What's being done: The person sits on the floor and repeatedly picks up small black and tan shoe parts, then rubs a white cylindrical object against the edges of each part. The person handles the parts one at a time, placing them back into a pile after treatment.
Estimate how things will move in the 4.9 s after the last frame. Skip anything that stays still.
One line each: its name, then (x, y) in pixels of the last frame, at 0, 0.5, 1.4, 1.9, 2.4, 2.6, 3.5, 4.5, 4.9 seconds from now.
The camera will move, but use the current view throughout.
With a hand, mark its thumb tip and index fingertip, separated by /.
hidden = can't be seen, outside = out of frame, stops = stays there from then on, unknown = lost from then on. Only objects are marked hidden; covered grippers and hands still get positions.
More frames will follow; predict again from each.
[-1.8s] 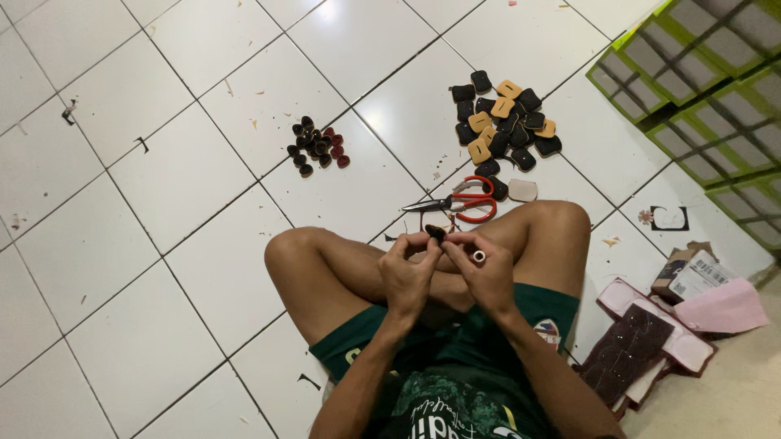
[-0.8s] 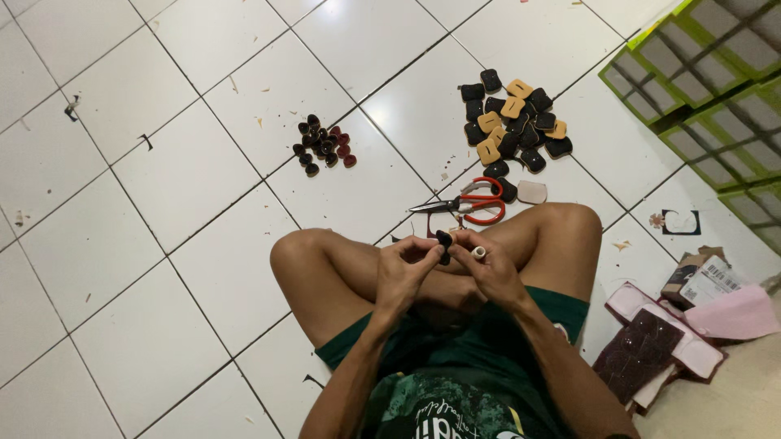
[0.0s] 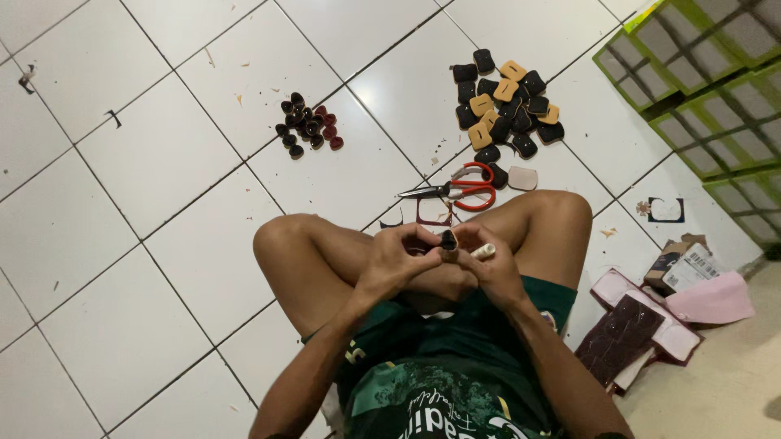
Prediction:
white thread spool: (483, 251) (468, 266) (489, 254) (530, 242) (469, 263) (483, 291) (489, 295) (479, 267) (464, 267)
black and tan bow piece: (448, 241) (427, 254) (434, 260) (456, 249) (436, 258) (431, 240) (438, 255) (450, 287) (459, 349)
left hand: (443, 253)/(440, 242) (439, 258)/(424, 241) (435, 269)/(429, 252) (454, 256)/(452, 244) (431, 264)/(424, 250) (426, 242)/(434, 239) (439, 260)/(436, 252) (445, 293)/(442, 276) (460, 356)/(483, 327)
right hand: (450, 253)/(449, 231) (438, 258)/(440, 239) (458, 254)/(457, 244) (498, 231)/(490, 225) (448, 256)/(441, 243) (453, 276)/(454, 266) (463, 279)/(463, 268) (458, 268)/(449, 253) (448, 266)/(451, 262)

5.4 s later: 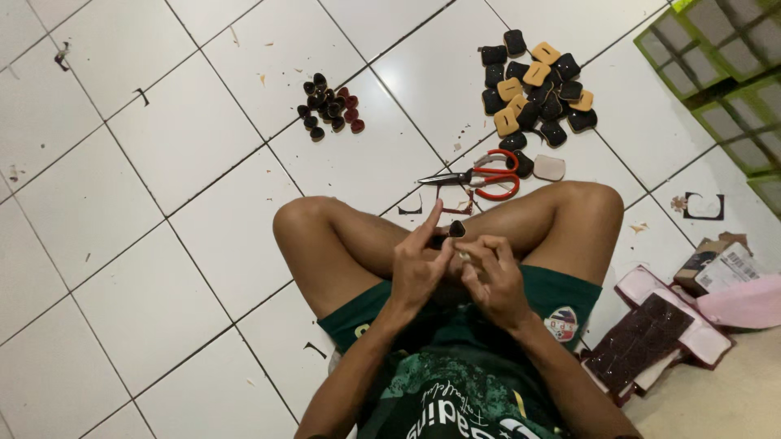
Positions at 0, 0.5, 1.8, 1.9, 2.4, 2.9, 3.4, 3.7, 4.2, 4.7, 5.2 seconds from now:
white thread spool: (465, 257) (459, 272) (485, 281) (493, 277) (488, 225) (482, 226) (477, 225) (475, 220) (476, 215) (483, 206) (495, 199)
black and tan bow piece: (449, 233) (439, 258) (414, 207) (420, 206) (455, 227) (445, 213) (447, 231) (444, 234) (306, 114) stops
black and tan bow piece: (505, 121) (505, 121) (505, 121) (505, 121) (505, 121) (505, 121) (505, 121) (505, 121) (505, 121) (505, 121) (485, 144)
left hand: (452, 241)/(436, 197) (461, 272)/(466, 216) (430, 216)/(414, 208) (432, 217)/(412, 202) (454, 233)/(454, 221) (431, 216)/(432, 209) (442, 220)/(444, 215) (440, 220)/(437, 211) (310, 100)/(306, 102) (483, 112)/(481, 95) (489, 135)/(476, 128)
right hand: (467, 263)/(469, 245) (463, 276)/(454, 264) (463, 271)/(462, 279) (466, 259)/(463, 259) (464, 222)/(459, 212) (454, 225)/(453, 215) (454, 223)/(449, 210) (450, 221)/(453, 210) (453, 211)/(450, 212) (464, 187)/(458, 215) (476, 181)/(468, 182)

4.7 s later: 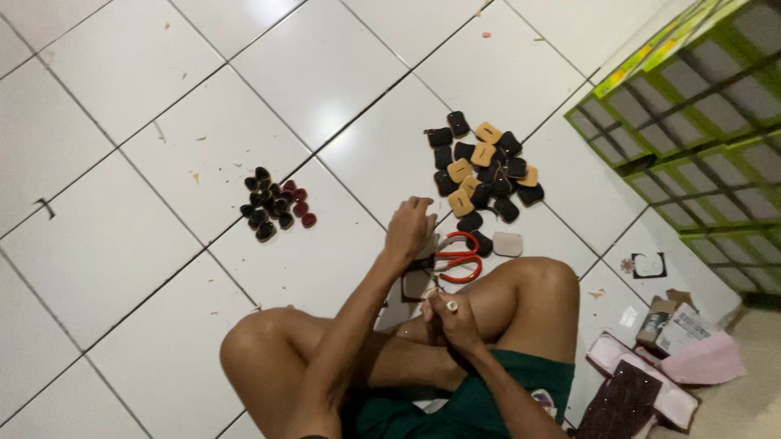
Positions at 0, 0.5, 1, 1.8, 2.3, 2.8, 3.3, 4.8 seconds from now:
white thread spool: (451, 306) (462, 296) (479, 343) (495, 369) (486, 379) (484, 387) (477, 378) (465, 370)
black and tan bow piece: (460, 204) (443, 232) (432, 317) (436, 344) (432, 357) (434, 365) (428, 356) (413, 342)
left hand: (438, 206)/(434, 189) (447, 229)/(433, 220) (421, 344)/(421, 324) (433, 372)/(411, 351) (439, 378)/(418, 352) (431, 386)/(424, 369) (431, 370)/(406, 337) (414, 366)/(404, 362)
right hand: (430, 288)/(426, 315) (441, 280)/(433, 278) (448, 335)/(448, 323) (456, 357)/(462, 344) (451, 377)/(448, 367) (451, 387)/(450, 372) (445, 376)/(443, 367) (428, 365)/(424, 353)

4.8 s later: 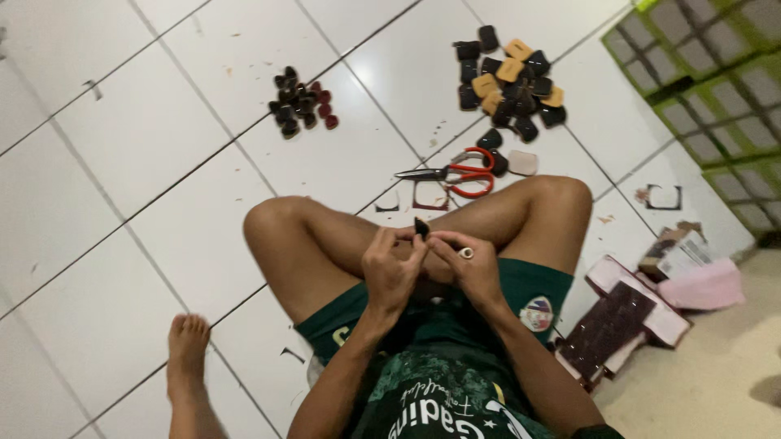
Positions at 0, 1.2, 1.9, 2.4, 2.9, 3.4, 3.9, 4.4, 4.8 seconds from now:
white thread spool: (466, 252) (484, 250) (479, 248) (481, 243) (476, 259) (482, 266) (486, 252) (483, 258) (482, 260)
black and tan bow piece: (421, 229) (442, 231) (442, 239) (445, 229) (441, 242) (446, 251) (456, 260) (454, 234) (444, 236)
left hand: (419, 237)/(411, 233) (440, 238)/(431, 234) (440, 244)/(438, 241) (444, 246)/(443, 237) (439, 249)/(430, 238) (451, 262)/(447, 242) (441, 271)/(454, 255) (444, 243)/(447, 239) (441, 243)/(437, 239)
right hand: (433, 244)/(430, 238) (451, 245)/(448, 239) (450, 246)/(441, 237) (452, 240)/(447, 230) (452, 260)/(456, 224) (455, 254)/(461, 239) (457, 259)/(454, 243) (457, 246)/(470, 235) (452, 247)/(454, 232)

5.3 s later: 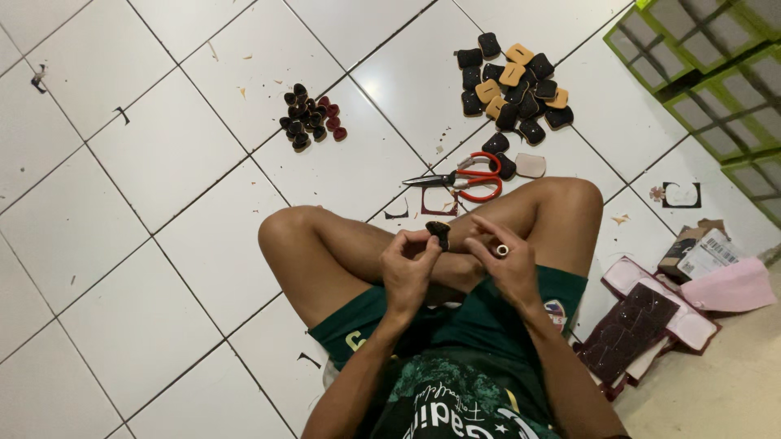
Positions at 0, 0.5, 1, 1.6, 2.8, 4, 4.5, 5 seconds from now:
white thread spool: (502, 250) (481, 263) (484, 255) (491, 247) (503, 251) (494, 274) (535, 237) (523, 259)
black and tan bow piece: (438, 234) (440, 233) (443, 232) (449, 236) (462, 243) (466, 259) (457, 260) (473, 230)
left hand: (437, 239)/(432, 237) (441, 241)/(433, 236) (444, 241)/(435, 235) (446, 245)/(445, 242) (454, 252)/(446, 241) (463, 269)/(462, 248) (457, 270)/(455, 251) (469, 238)/(464, 222)
right hand: (472, 241)/(474, 229) (451, 248)/(453, 237) (452, 246)/(452, 237) (457, 249)/(450, 241) (472, 265)/(475, 225) (467, 262)/(474, 245) (535, 227)/(511, 217) (494, 248)/(494, 235)

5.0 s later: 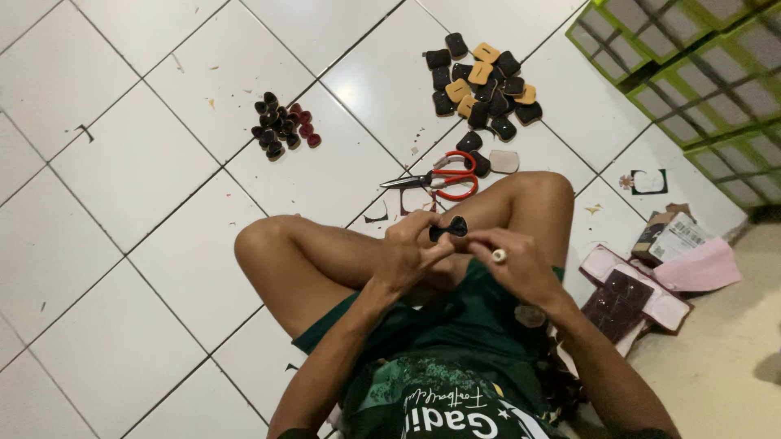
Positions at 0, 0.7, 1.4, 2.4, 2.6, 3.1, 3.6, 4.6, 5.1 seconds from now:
white thread spool: (499, 255) (459, 265) (475, 278) (457, 274) (470, 242) (471, 217) (427, 237) (454, 240) (466, 232)
black and tan bow piece: (449, 229) (410, 231) (412, 235) (429, 243) (442, 255) (435, 288) (417, 227) (423, 218) (424, 221)
left hand: (446, 237)/(440, 221) (407, 237)/(410, 235) (411, 234)/(416, 239) (432, 251)/(428, 235) (435, 265)/(429, 251) (427, 301)/(444, 251) (421, 235)/(411, 195) (421, 228)/(408, 217) (423, 231)/(408, 221)
right hand: (470, 245)/(469, 233) (431, 261)/(428, 253) (445, 267)/(445, 256) (442, 266)/(440, 257) (443, 238)/(443, 236) (449, 209)/(450, 226) (440, 248)/(433, 226) (452, 250)/(437, 234) (444, 225)/(433, 207)

